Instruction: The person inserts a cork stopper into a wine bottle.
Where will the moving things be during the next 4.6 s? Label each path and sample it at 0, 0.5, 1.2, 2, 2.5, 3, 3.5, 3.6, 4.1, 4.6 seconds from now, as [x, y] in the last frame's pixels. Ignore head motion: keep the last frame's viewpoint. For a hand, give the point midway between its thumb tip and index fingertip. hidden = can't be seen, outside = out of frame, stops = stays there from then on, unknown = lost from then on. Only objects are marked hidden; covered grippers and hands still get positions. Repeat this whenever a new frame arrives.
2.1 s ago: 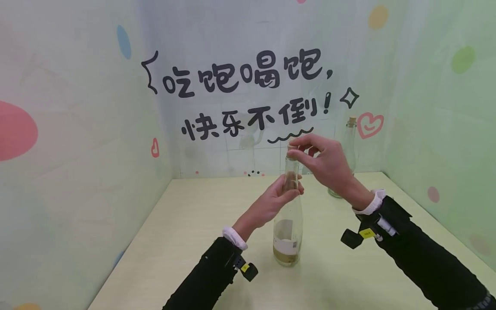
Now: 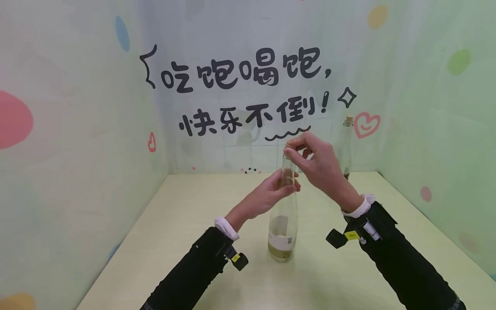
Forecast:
clear glass bottle with white and gold label: [284, 211] [285, 210] [284, 210] [284, 211] [295, 202] [308, 193] [328, 183] [332, 181] [352, 177] [367, 173]
cork stopper: [289, 145] [290, 147] [290, 148] [290, 149] [302, 143] [318, 136] [340, 130] [345, 128] [367, 125] [384, 122]
left hand: [291, 180] [289, 185] [259, 184] [201, 190] [185, 191] [178, 194] [176, 195] stops
right hand: [282, 149] [284, 151] [276, 179] [275, 204] [286, 197] [302, 186] [323, 177] [327, 176] [346, 170] [360, 166]

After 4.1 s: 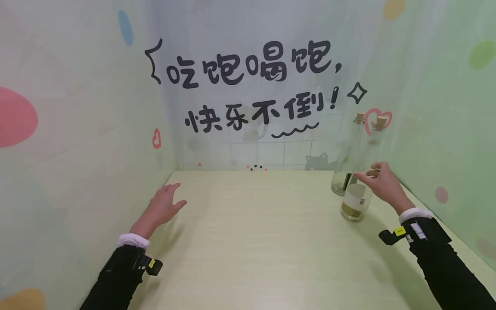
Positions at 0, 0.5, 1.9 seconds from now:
clear glass bottle with white and gold label: [363, 177] [378, 174] [392, 170]
cork stopper: [381, 123] [398, 120] [414, 118]
right hand: [357, 170] [372, 166] [388, 163]

